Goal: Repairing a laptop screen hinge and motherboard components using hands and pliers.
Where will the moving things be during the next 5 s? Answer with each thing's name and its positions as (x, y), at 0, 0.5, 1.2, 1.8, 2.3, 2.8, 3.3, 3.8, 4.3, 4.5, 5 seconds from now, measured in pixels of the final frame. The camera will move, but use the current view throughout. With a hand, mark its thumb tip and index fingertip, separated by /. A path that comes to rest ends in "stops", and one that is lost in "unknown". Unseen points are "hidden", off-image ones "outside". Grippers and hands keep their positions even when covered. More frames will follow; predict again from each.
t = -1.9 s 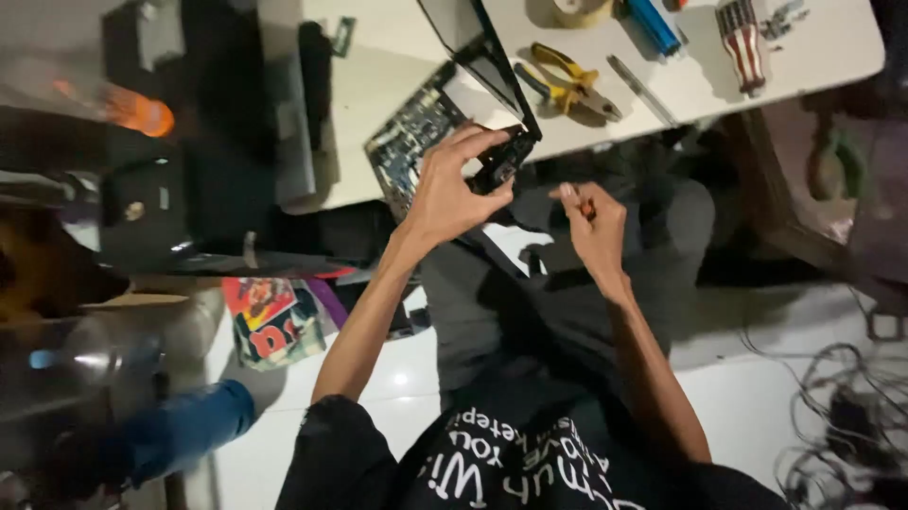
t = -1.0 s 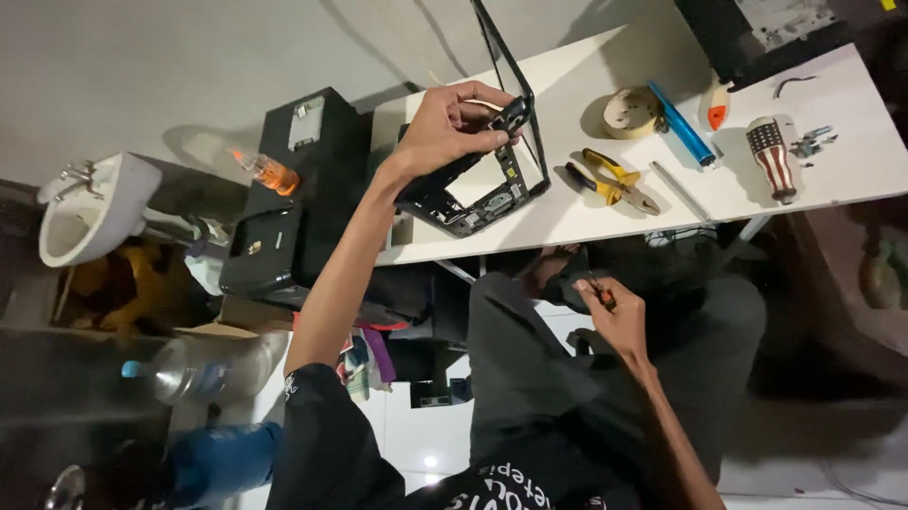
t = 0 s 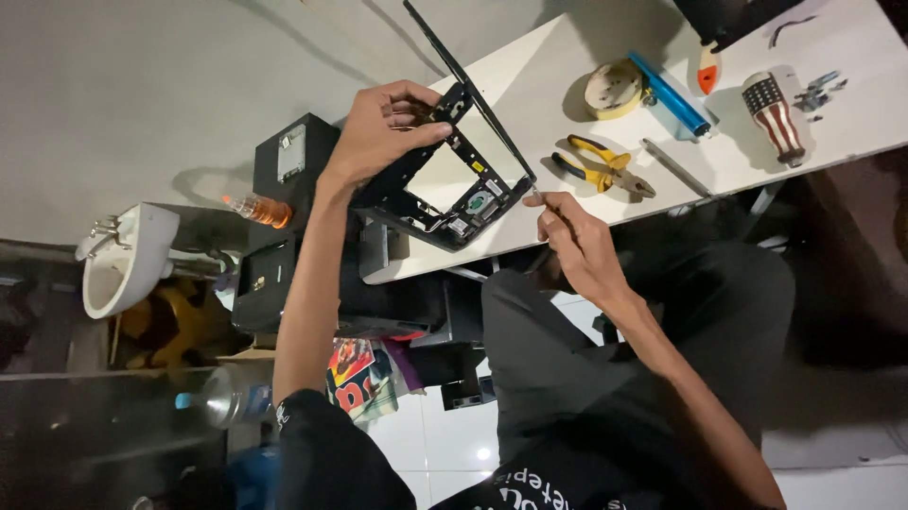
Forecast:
disassembled black laptop: (454, 167) (441, 169) (421, 174) (427, 173) (434, 174) (424, 177) (425, 179) (425, 178) (430, 177) (439, 179) (460, 160)
small orange-handled screwdriver: (548, 210) (548, 284) (588, 305) (602, 313) (528, 287) (438, 132) (444, 137) (450, 136) (464, 145) (471, 155) (491, 181)
left hand: (444, 138)/(441, 108) (405, 121)/(400, 106) (361, 139)/(358, 130) (374, 137)/(367, 118) (396, 133)/(396, 116) (406, 133)/(405, 119) (410, 132)/(409, 117) (414, 141)/(416, 116) (422, 143)/(423, 114) (427, 152)/(428, 123) (463, 178)/(466, 155)
right hand: (548, 219)/(528, 207) (548, 286)/(537, 287) (592, 309)/(581, 311) (600, 320)/(594, 323) (540, 297)/(524, 288) (456, 152)/(436, 131) (464, 154)/(438, 139) (469, 162)/(454, 133) (469, 160)/(460, 143) (479, 163)/(463, 158) (506, 207)/(495, 183)

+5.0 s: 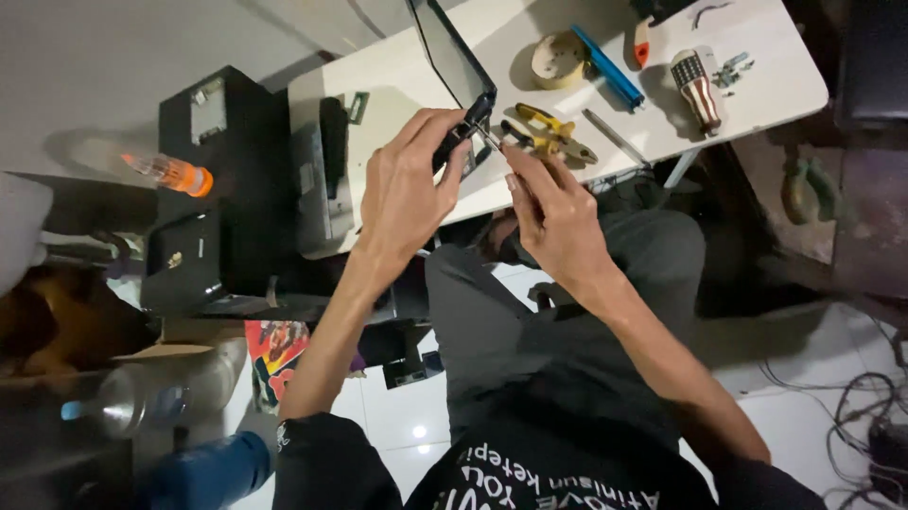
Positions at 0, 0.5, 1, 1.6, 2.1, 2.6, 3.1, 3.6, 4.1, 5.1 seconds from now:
disassembled black laptop: (461, 120) (448, 167) (443, 166) (449, 169) (443, 164) stops
small orange-handled screwdriver: (497, 146) (512, 214) (518, 219) (522, 225) (519, 222) (523, 217) (525, 214) (524, 210) (528, 205) (532, 203)
left hand: (464, 142)/(468, 115) (486, 207)/(488, 190) (492, 216)/(487, 200) (502, 225)/(488, 204) (493, 224)/(487, 202) (500, 213)/(495, 197) (505, 204)/(499, 188) (508, 207)/(501, 190) (509, 204)/(500, 182) (512, 202)/(505, 172)
right hand: (514, 175)/(500, 148) (528, 224)/(511, 212) (524, 226)/(513, 219) (521, 225)/(510, 223) (519, 222)/(514, 230) (524, 214)/(514, 216) (526, 214)/(515, 215) (528, 211)/(518, 211) (530, 206)/(520, 202) (535, 205)/(528, 205)

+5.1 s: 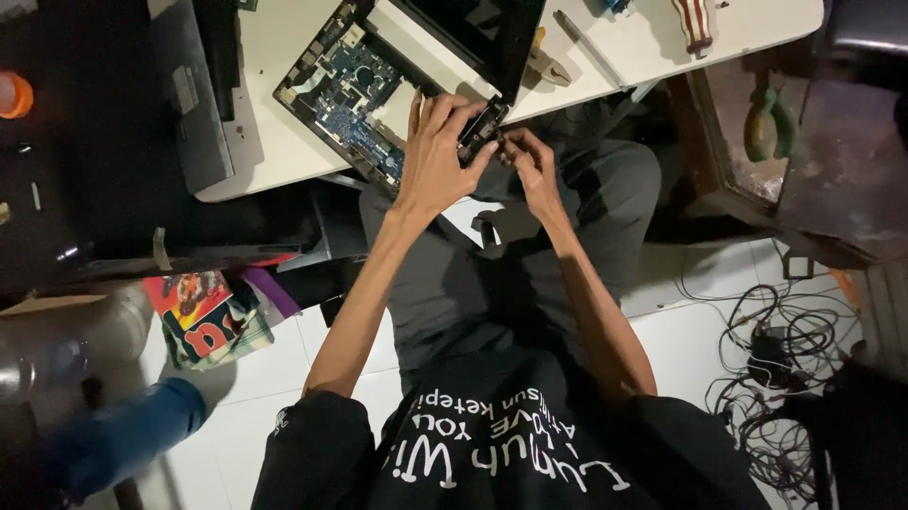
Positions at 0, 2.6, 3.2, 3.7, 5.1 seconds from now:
small orange-handled screwdriver: (505, 144) (509, 138) stops
metal tweezers: (589, 48) hidden (491, 75) (475, 76) (491, 89)
right hand: (509, 147)/(500, 146) (498, 131)/(499, 152) (499, 123)/(503, 138) (497, 124)/(507, 154) (498, 126)/(520, 155)

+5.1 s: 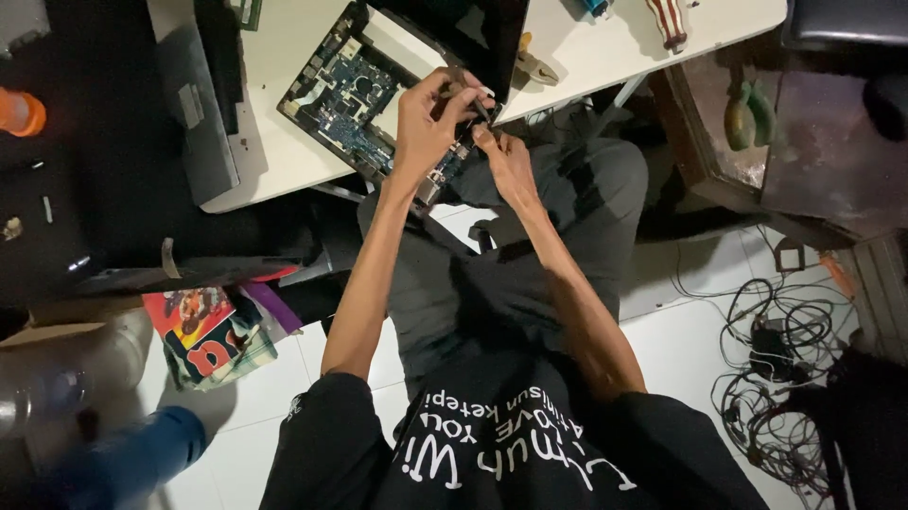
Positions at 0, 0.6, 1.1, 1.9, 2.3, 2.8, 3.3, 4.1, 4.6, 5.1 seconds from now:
metal tweezers: (470, 93) (453, 73) (444, 55) (452, 65) (453, 67) (447, 60) (457, 58) (461, 39) (460, 42) (457, 53)
left hand: (475, 92)/(477, 87) (464, 86)/(470, 81) (461, 75)/(465, 72) (466, 80)/(470, 77) (468, 81)/(472, 77) (463, 80)/(468, 79) (472, 75)/(478, 76) (473, 61)/(479, 65) (472, 65)/(473, 69) (467, 67)/(472, 63)
right hand: (479, 130)/(501, 158) (494, 140)/(481, 142) (501, 136)/(491, 133) (500, 138)/(497, 143) (496, 147)/(488, 135) (497, 145)/(488, 136) (501, 137)/(490, 147) (499, 135)/(503, 144) stops

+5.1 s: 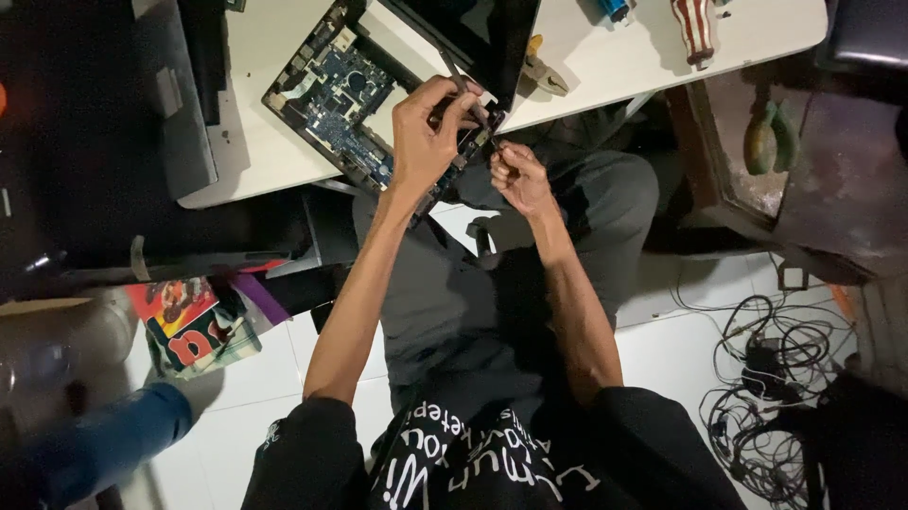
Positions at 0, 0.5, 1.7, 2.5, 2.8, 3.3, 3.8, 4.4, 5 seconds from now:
metal tweezers: (463, 85) (460, 91) (456, 88) (456, 91) (455, 91) (452, 89) (443, 84) (453, 84) (453, 85)
left hand: (472, 99)/(478, 96) (469, 102)/(474, 101) (472, 105)/(475, 109) (472, 111)/(472, 113) (469, 111)/(471, 110) (467, 110)/(470, 113) (459, 106)/(463, 108) (470, 104)/(475, 106) (467, 107)/(471, 108)
right hand: (505, 153)/(503, 160) (503, 151)/(502, 156) (502, 148)/(504, 153) (499, 152)/(494, 150) (497, 154)/(492, 149) (496, 158)/(491, 154) (498, 157)/(492, 175) (489, 159)/(483, 163) (492, 158)/(486, 151)

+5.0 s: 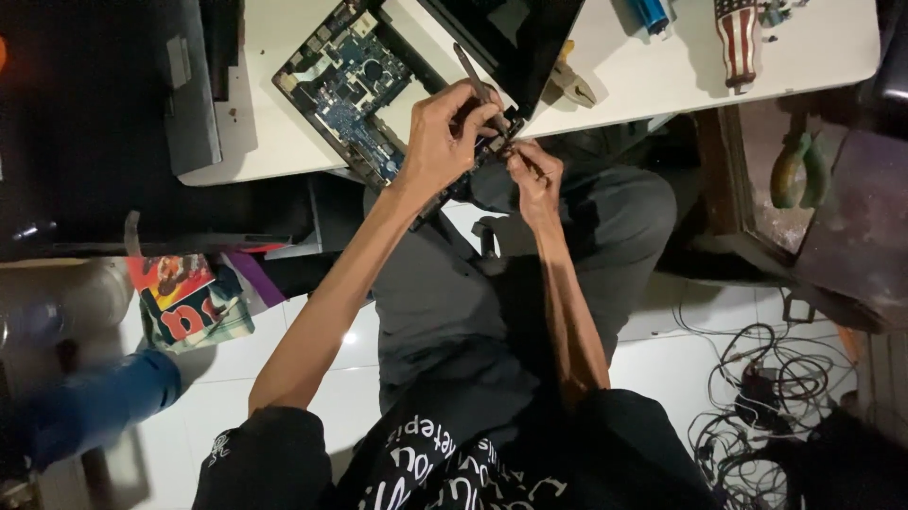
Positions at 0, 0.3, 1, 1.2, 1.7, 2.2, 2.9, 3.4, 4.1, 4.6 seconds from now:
right hand: (512, 160)/(506, 153) (526, 152)/(510, 148) (509, 164)/(503, 165) (511, 162)/(499, 173) (510, 160)/(504, 153) (506, 159)/(504, 157) (507, 157)/(497, 167) (510, 158)/(501, 154) (505, 158)/(503, 148) (509, 166)/(497, 171)

